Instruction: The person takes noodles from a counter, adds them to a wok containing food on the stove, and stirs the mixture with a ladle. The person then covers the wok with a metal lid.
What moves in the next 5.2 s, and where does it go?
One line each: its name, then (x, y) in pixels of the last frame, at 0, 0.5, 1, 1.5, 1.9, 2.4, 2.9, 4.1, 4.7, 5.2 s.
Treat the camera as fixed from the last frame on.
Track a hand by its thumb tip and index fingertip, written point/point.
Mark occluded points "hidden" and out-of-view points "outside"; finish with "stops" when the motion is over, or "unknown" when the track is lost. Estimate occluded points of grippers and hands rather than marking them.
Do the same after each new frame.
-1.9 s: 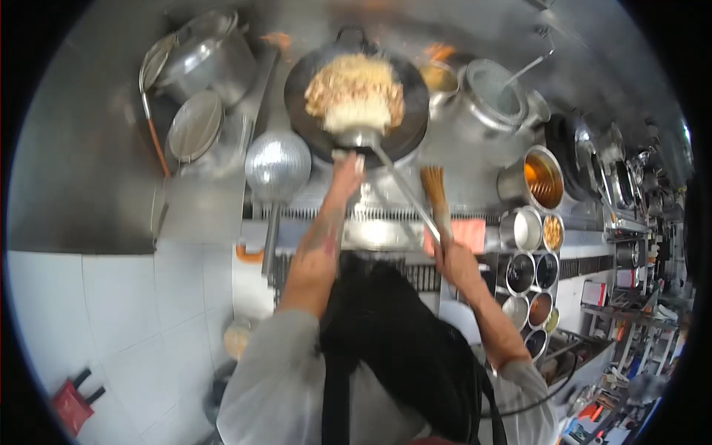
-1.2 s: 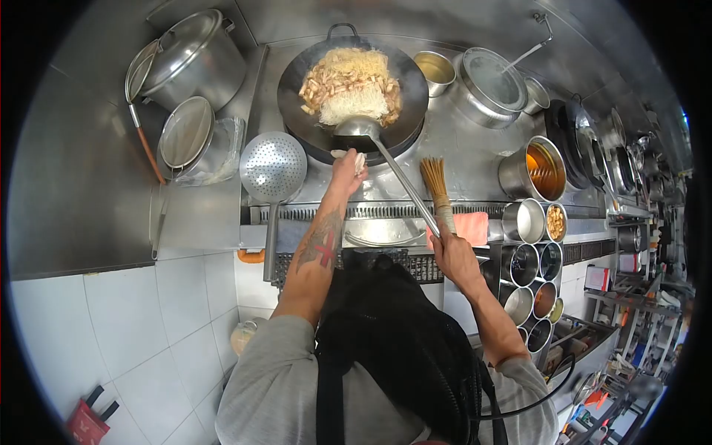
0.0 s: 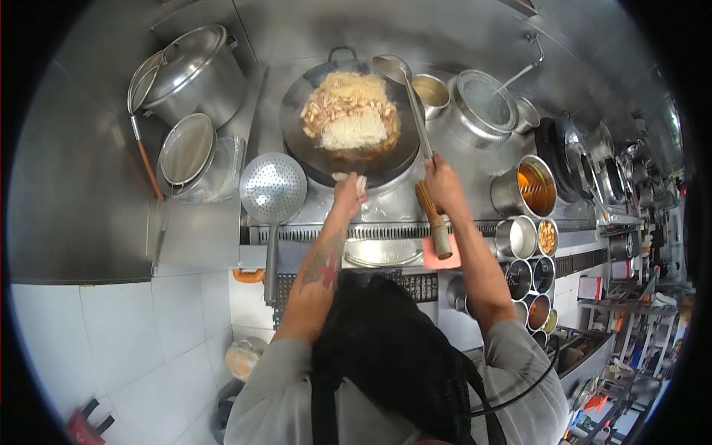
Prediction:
black wok: (350, 120) (348, 118) (352, 125) (355, 128) (347, 128) (350, 129) (361, 134) (366, 133) (353, 127) (349, 125)
long-handled steel ladle: (415, 109) (388, 145) (416, 117) (384, 152) (369, 122) (411, 151) (410, 193) (402, 202) (411, 182) (408, 174)
small off-white cloth: (356, 182) (356, 182) (354, 182) (353, 182) (355, 182) (356, 182) (354, 184) (315, 244) (318, 254) (318, 254)
left hand: (354, 172)/(360, 178) (354, 169)/(359, 176) (350, 176)/(356, 184) (353, 172)/(358, 180) (352, 173)/(359, 180) (349, 168)/(358, 175) (349, 171)/(357, 176) (320, 238)/(307, 247) (385, 178)/(376, 176) (384, 180)/(375, 185)
right hand: (428, 160)/(433, 156) (425, 198)/(428, 181) (437, 166)/(440, 160) (416, 200)/(418, 188) (388, 156)/(391, 153) (445, 223)/(445, 198) (456, 262)/(453, 236) (441, 259)/(437, 238) (465, 229)/(454, 206) (458, 223)/(450, 199)

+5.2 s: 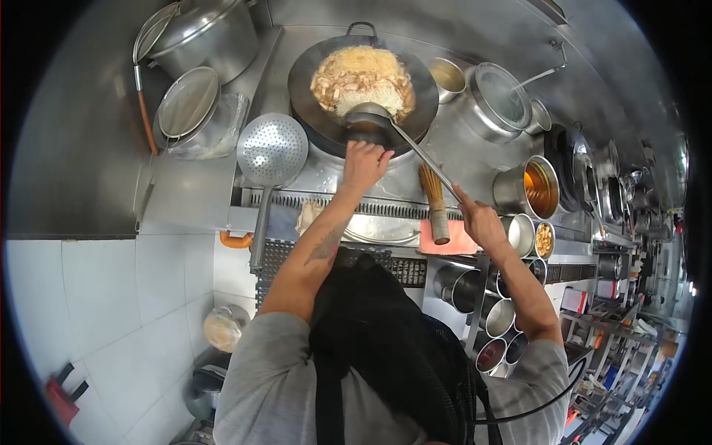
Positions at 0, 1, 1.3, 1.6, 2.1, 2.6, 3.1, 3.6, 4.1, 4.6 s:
long-handled steel ladle: (417, 150) (435, 117) (437, 137) (417, 150) (448, 111) (382, 125) (313, 92) (486, 117) (399, 153) (406, 97)
left hand: (391, 153)/(382, 157) (354, 156)/(351, 126) (363, 204)/(355, 201) (324, 290)/(324, 280) (322, 283)/(314, 279) (326, 274)/(308, 277) (330, 283)/(312, 283) (328, 285)/(311, 291) (390, 159)/(383, 157) (384, 154)/(379, 154)
right hand: (462, 209)/(458, 182) (473, 213)/(477, 182) (482, 221)/(485, 192) (461, 213)/(462, 187) (511, 222)/(508, 203) (630, 288)/(618, 261) (659, 336)/(666, 293) (501, 236)/(511, 213) (424, 234)/(429, 207) (405, 131)/(414, 116)

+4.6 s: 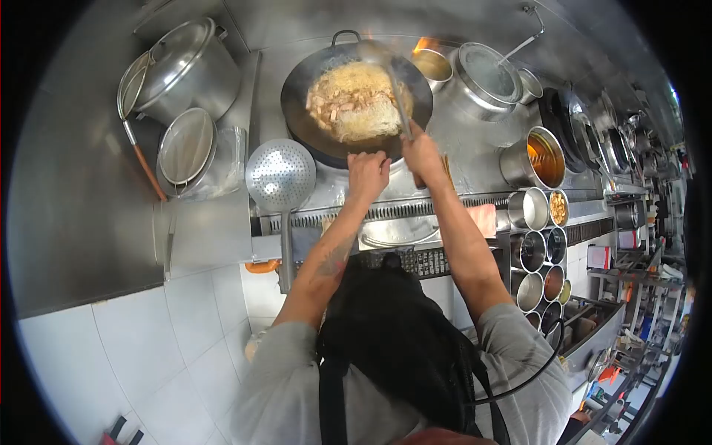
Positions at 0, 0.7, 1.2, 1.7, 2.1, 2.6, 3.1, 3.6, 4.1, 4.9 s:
long-handled steel ladle: (398, 100) (431, 125) (450, 132) (519, 102) (537, 87) (538, 84) (487, 103) (460, 112) (419, 91) (418, 123)
left hand: (389, 160)/(384, 161) (430, 209)/(422, 203) (441, 256)/(434, 251) (427, 246)/(425, 240) (426, 246)/(424, 241) (425, 247)/(424, 242) (430, 245)/(428, 240) (429, 243)/(427, 240) (411, 171)/(405, 161) (392, 160)/(390, 158)
right hand: (404, 134)/(410, 117) (473, 198)/(471, 169) (494, 207)/(490, 184) (538, 122)/(527, 123) (543, 90)/(542, 87) (544, 85)/(539, 83) (518, 125)/(503, 126) (487, 174)/(487, 153) (431, 125)/(431, 112) (425, 144)/(430, 125)

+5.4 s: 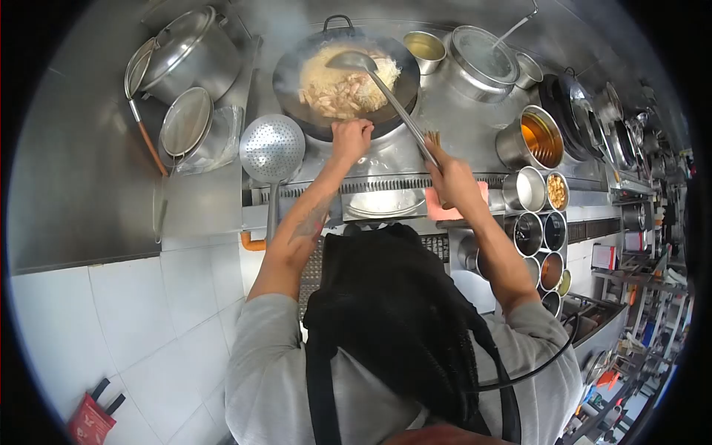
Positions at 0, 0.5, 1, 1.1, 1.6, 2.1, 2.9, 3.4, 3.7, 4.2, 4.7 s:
long-handled steel ladle: (398, 108) (417, 104) (432, 107) (429, 104) (422, 74) (414, 85) (407, 93) (406, 94) (405, 62) (380, 82) (408, 85)
right hand: (428, 167)/(425, 146) (440, 154)/(439, 135) (486, 150)/(472, 123) (484, 144)/(466, 117) (471, 102)/(454, 78) (448, 111)/(436, 91) (431, 123)/(428, 106) (437, 139)/(434, 123) (428, 90)/(426, 80) (437, 106)/(421, 88) (456, 116)/(447, 98)

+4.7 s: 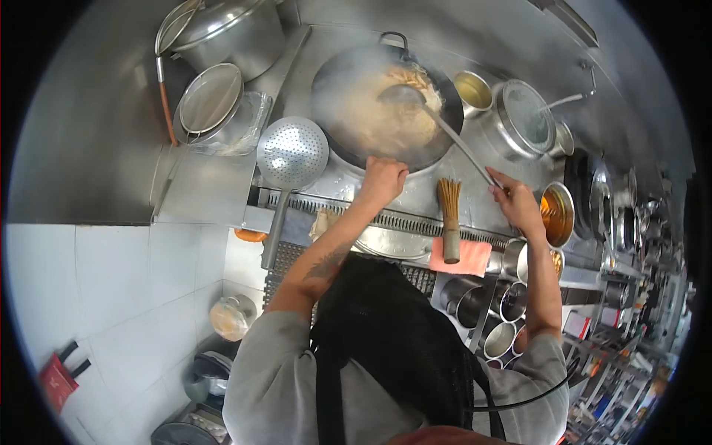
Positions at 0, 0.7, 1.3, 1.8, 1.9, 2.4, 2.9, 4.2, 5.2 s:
black wok: (385, 107) (388, 108) (399, 115) (399, 117) (399, 117) (399, 117) (425, 121) (430, 128) (428, 129)
long-handled steel ladle: (452, 135) (448, 141) (466, 142) (441, 130) (433, 126) (482, 232) (462, 229) stops
left hand: (405, 174)/(405, 170) (407, 174)/(406, 168) (407, 172)/(406, 167) (369, 217)/(366, 202) (353, 224)/(349, 209) (369, 232)/(366, 227) (408, 174)/(410, 167) (406, 168)/(409, 163) (407, 168)/(409, 162)
right hand: (492, 190)/(489, 168) (485, 208)/(484, 181) (463, 183)/(466, 168) (457, 175)/(455, 154) (449, 183)/(448, 161) (474, 277)/(481, 263) (418, 252)/(425, 248) (413, 252)/(410, 252) (413, 254)/(411, 253)

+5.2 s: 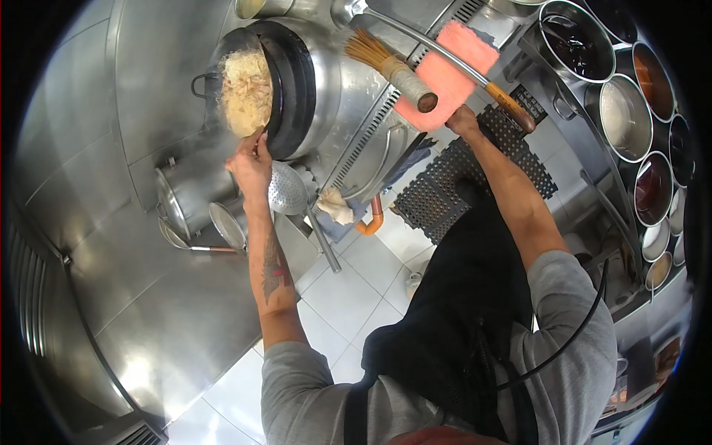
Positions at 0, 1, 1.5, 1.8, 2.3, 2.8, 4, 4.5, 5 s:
black wok: (247, 89) (242, 98) (224, 124) (222, 130) stops
long-handled steel ladle: (433, 47) (433, 47) (376, 34) (223, 53) (225, 59) (213, 100) (246, 95) (277, 115) (259, 50)
left hand: (264, 138)/(262, 131) (274, 133)/(272, 126) (269, 131)/(272, 130) (269, 135)/(271, 132) (267, 139)/(265, 131) (266, 139)/(263, 133) (266, 146)/(256, 142) (278, 196)/(271, 194) (256, 193)/(251, 191)
right hand: (443, 116)/(445, 116) (442, 114)/(450, 112) (458, 108)/(473, 103) (271, 83)/(265, 52) (234, 64)/(211, 64) (229, 112)/(222, 99) (262, 60)/(234, 87) (327, 125)/(290, 106) (278, 48)/(247, 46)

